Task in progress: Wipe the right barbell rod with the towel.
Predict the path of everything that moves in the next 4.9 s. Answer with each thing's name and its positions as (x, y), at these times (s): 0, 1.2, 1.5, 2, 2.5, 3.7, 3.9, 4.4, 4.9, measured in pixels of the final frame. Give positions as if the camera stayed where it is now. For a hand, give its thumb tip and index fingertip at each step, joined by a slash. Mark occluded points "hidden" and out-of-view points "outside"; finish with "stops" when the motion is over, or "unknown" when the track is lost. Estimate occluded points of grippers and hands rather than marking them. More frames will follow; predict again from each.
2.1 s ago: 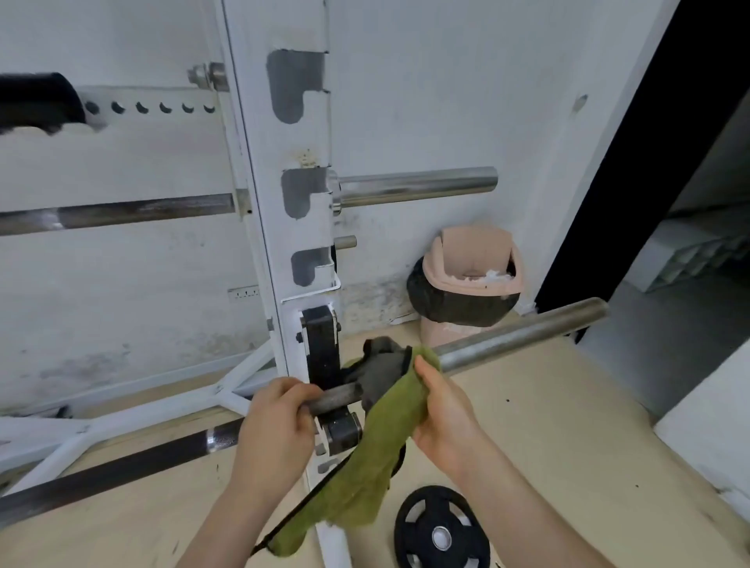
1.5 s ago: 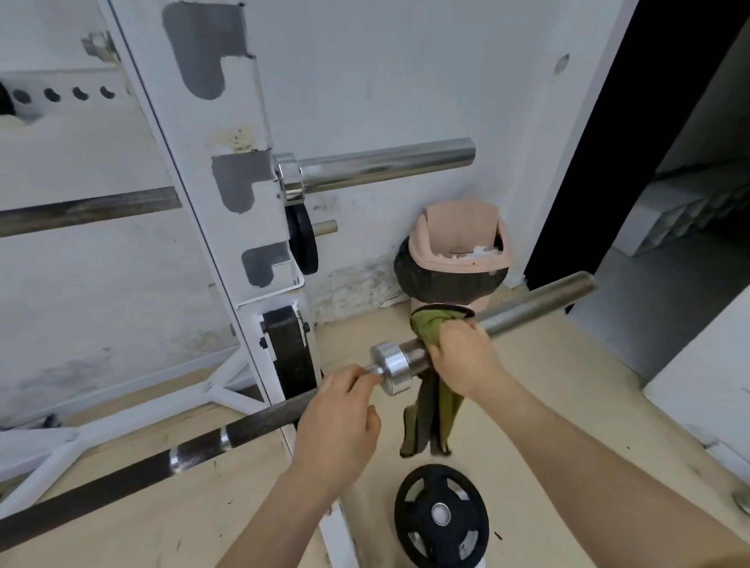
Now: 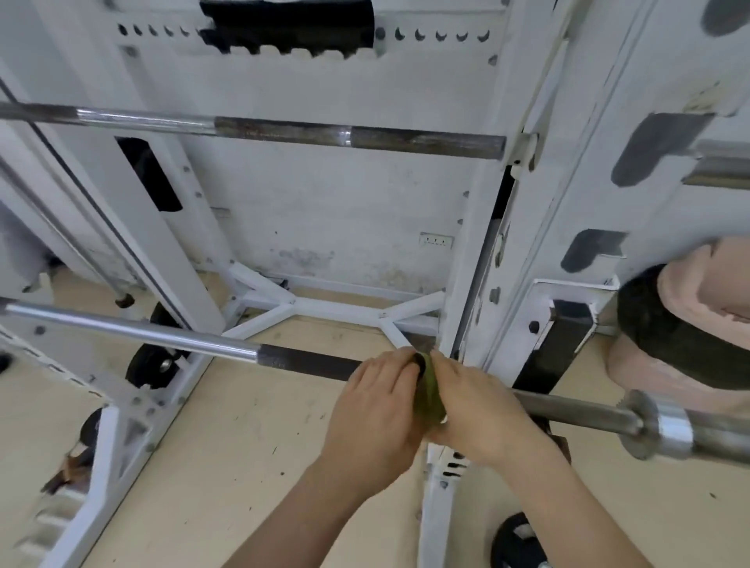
green and gray towel: (429, 392) (306, 404) (307, 384) (301, 411) (440, 417) (472, 425) (479, 435) (496, 378) (477, 415)
left hand: (415, 419)/(417, 374) (233, 351)/(229, 354) (231, 362)/(222, 359) (223, 350)/(218, 350) (366, 404)/(362, 371) (478, 411)/(470, 390) (504, 400)/(511, 398) (602, 409)/(620, 398) (465, 393)/(475, 389)
right hand: (411, 424)/(423, 367) (347, 369)/(351, 371) (270, 356)/(266, 353) (267, 374)/(273, 368) (389, 386)/(392, 378) (615, 458)/(619, 405) (613, 390)/(602, 396) (666, 367)/(633, 379) (649, 388)/(641, 413)

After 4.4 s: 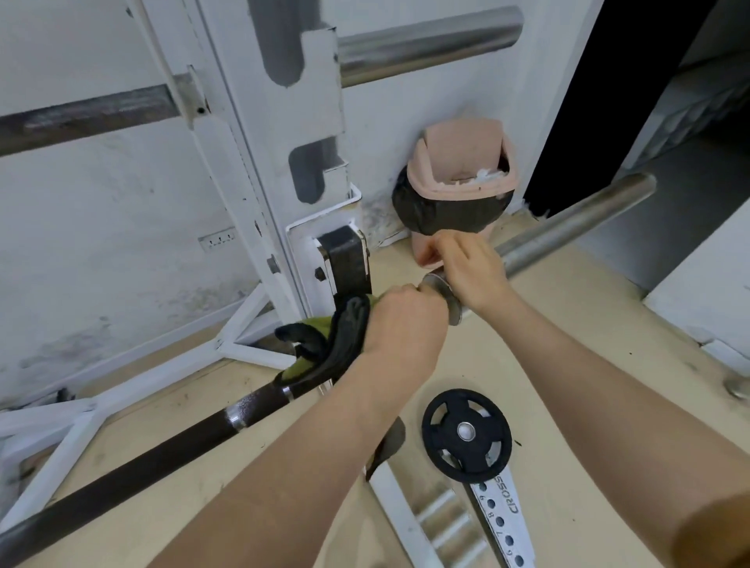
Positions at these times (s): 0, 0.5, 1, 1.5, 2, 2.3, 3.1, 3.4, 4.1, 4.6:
green and gray towel: (332, 342) (330, 395) (304, 328) (256, 437) (76, 528) (216, 501) (309, 459) (265, 429) (356, 381) (343, 413)
left hand: (420, 306)/(426, 288) (305, 384)/(315, 370) (350, 358)/(336, 329) (234, 461)/(235, 403) (3, 457)/outside (14, 500)/(14, 526) (31, 483)/(10, 567) (6, 502)/outside (294, 378)/(274, 388) (296, 386)/(288, 379)
right hand: (439, 243)/(426, 267) (439, 266)/(445, 289) (430, 254)/(420, 259) (221, 398)/(242, 349) (173, 344)/(154, 370) (155, 416)/(184, 356) (294, 401)/(295, 380) (133, 515)/(123, 466) (353, 327)/(368, 325) (354, 351)/(385, 334)

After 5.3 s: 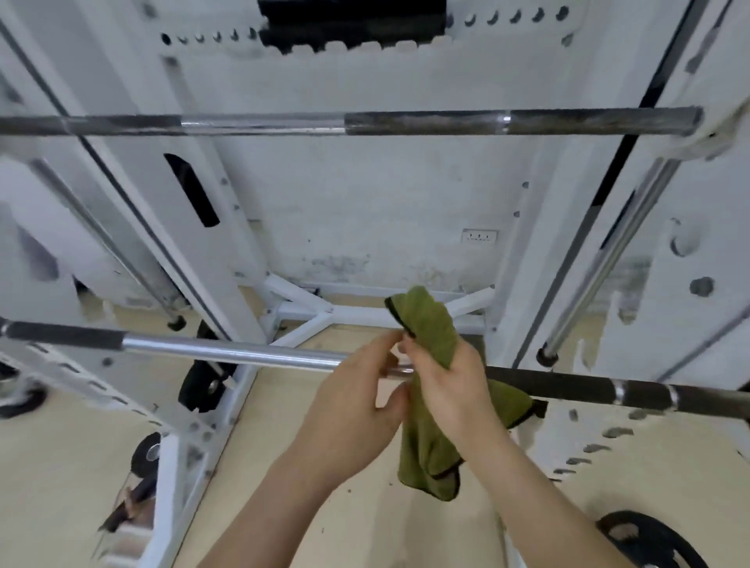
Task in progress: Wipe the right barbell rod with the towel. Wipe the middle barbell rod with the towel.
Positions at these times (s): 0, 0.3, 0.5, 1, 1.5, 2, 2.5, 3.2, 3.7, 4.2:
green and gray towel: (434, 398) (259, 370) (136, 391) (53, 302) (49, 242) (34, 378) (101, 401) (38, 344) (36, 408) outside
left hand: (412, 384)/(418, 340) (253, 380)/(258, 372) (123, 339)/(140, 343) outside/(26, 248) outside (16, 371)/(31, 327) (130, 366)/(125, 355) (112, 343)/(103, 337) (58, 344)/(63, 323) outside
right hand: (404, 333)/(395, 351) (262, 275)/(270, 276) (132, 284)/(189, 265) (82, 213)/(131, 231) (112, 172)/(135, 131) (128, 365)/(151, 348) (164, 339)/(159, 353) (153, 353)/(153, 355) (130, 361)/(138, 352) outside

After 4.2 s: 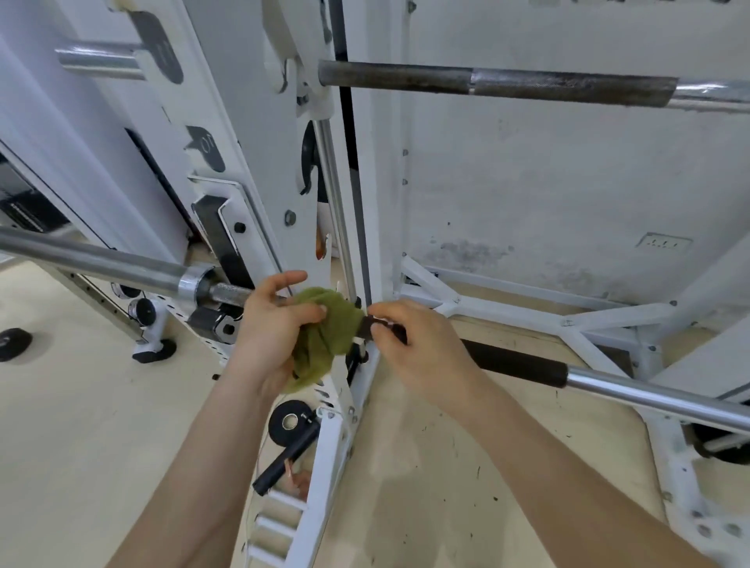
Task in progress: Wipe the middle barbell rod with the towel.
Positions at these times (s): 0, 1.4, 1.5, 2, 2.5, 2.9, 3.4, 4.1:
green and gray towel: (323, 334) (298, 332) (279, 334) (307, 344) (294, 313) (344, 348) (331, 376) (626, 429)
left hand: (324, 312)/(310, 275) (250, 269)/(261, 269) (236, 273)/(248, 282) (233, 310)/(237, 298) (230, 306)/(239, 293) (265, 310)/(286, 290) (318, 332)/(345, 290) (648, 393)/(628, 395)
right hand: (373, 320)/(364, 313) (281, 270)/(292, 252) (261, 328)/(290, 276) (330, 327)/(343, 310) (272, 308)/(276, 299) (334, 322)/(340, 320) (343, 318)/(346, 308) (660, 404)/(679, 403)

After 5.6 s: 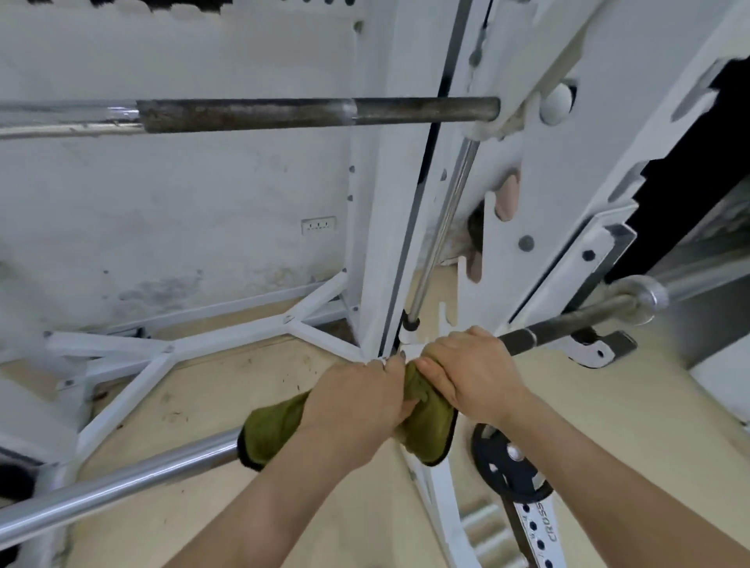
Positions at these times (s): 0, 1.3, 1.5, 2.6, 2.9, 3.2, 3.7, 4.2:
green and gray towel: (404, 412) (448, 398) (467, 408) hidden outside outside (30, 224) (28, 205)
left hand: (419, 387)/(393, 370) (390, 434)/(364, 428) (394, 420)/(370, 416) unknown
right hand: (418, 351)/(432, 369) (527, 350)/(521, 351) (527, 351)/(513, 355) unknown

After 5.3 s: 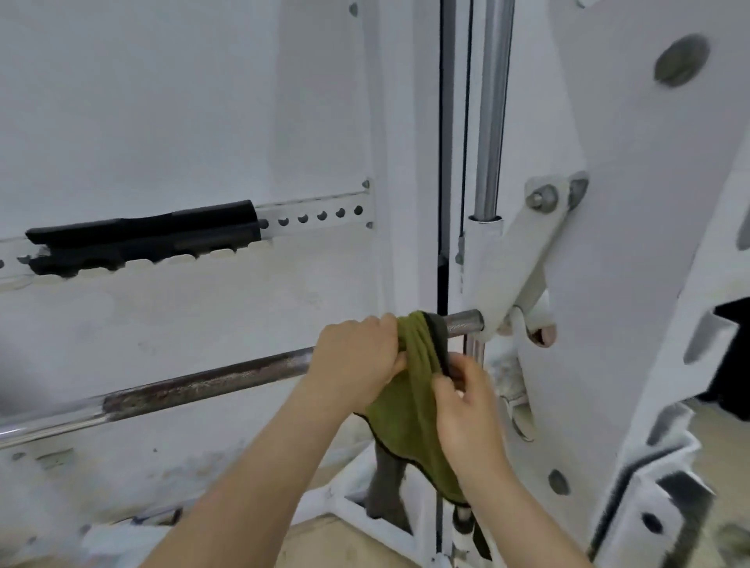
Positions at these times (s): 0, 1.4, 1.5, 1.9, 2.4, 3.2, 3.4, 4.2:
green and gray towel: (408, 404) (61, 524) outside outside outside outside outside outside
left hand: (411, 341)/(385, 336) outside outside outside outside outside outside outside
right hand: (433, 377)/(427, 350) outside/(26, 428) outside outside outside outside outside outside

